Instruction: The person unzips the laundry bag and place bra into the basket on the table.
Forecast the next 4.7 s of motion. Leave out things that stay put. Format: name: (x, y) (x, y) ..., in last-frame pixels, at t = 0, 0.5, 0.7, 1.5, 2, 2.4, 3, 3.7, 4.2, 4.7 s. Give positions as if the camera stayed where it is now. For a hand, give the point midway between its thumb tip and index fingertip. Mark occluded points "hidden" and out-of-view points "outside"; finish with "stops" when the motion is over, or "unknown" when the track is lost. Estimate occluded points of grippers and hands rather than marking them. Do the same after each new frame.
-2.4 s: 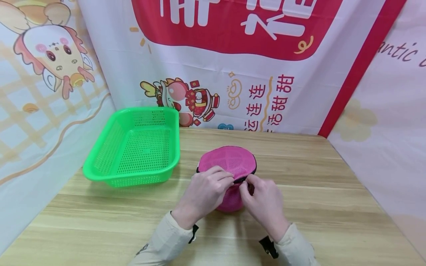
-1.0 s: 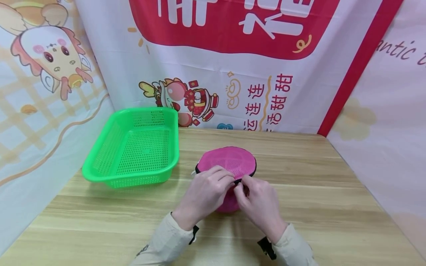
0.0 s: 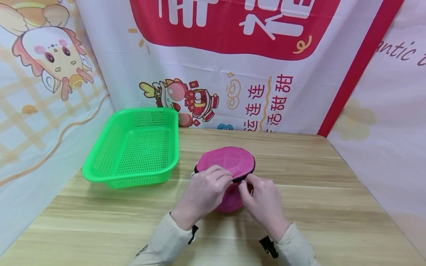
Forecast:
right hand: (242, 187) (236, 183) (234, 185) (238, 189) (239, 190) (241, 186) stops

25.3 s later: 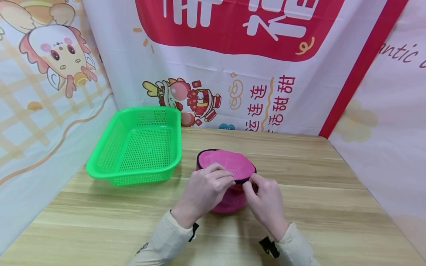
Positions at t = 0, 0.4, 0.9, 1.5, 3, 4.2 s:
right hand: (246, 187) (243, 185) (237, 186) (240, 187) (240, 183) (242, 190)

